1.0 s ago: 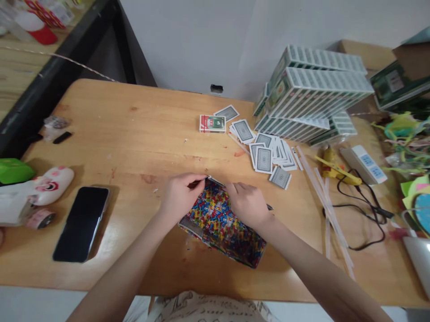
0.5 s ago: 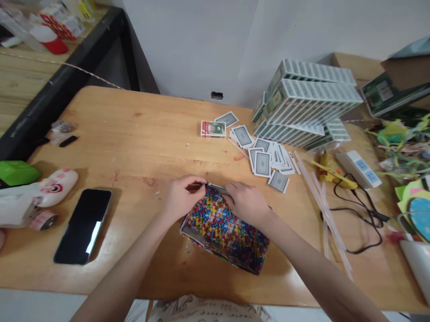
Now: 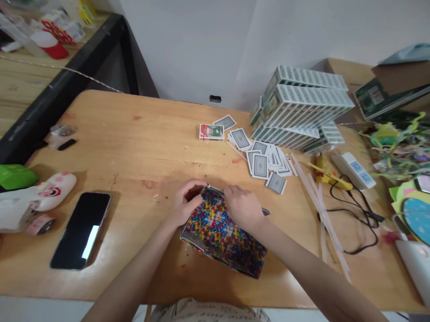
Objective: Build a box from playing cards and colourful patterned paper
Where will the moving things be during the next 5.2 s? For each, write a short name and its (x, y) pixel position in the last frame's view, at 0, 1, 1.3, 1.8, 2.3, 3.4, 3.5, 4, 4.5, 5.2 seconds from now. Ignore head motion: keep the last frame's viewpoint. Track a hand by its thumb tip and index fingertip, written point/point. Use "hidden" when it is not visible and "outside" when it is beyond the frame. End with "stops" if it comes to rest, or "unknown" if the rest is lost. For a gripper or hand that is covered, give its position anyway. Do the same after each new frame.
playing-card box lined with colourful patterned paper: (224, 232) (224, 233) (225, 234) (226, 235) (235, 240) (239, 244) (240, 246) (238, 244) (234, 241) (232, 211)
left hand: (204, 196)/(207, 187) (206, 199)/(213, 193) (202, 208)/(214, 198) (211, 213)/(220, 201) (221, 216)/(231, 210) (221, 214)/(228, 198) (223, 218)/(230, 199) (208, 206)/(218, 192) (211, 215)/(222, 194) (212, 198)/(233, 166)
right hand: (227, 197)/(227, 200) (230, 201)/(226, 202) (231, 202)/(226, 203) (226, 208)/(219, 199) (237, 225)/(225, 206) (235, 221)/(224, 205) (236, 223)/(222, 203) (228, 216)/(223, 193) (244, 211)/(228, 191) (241, 195)/(220, 163)

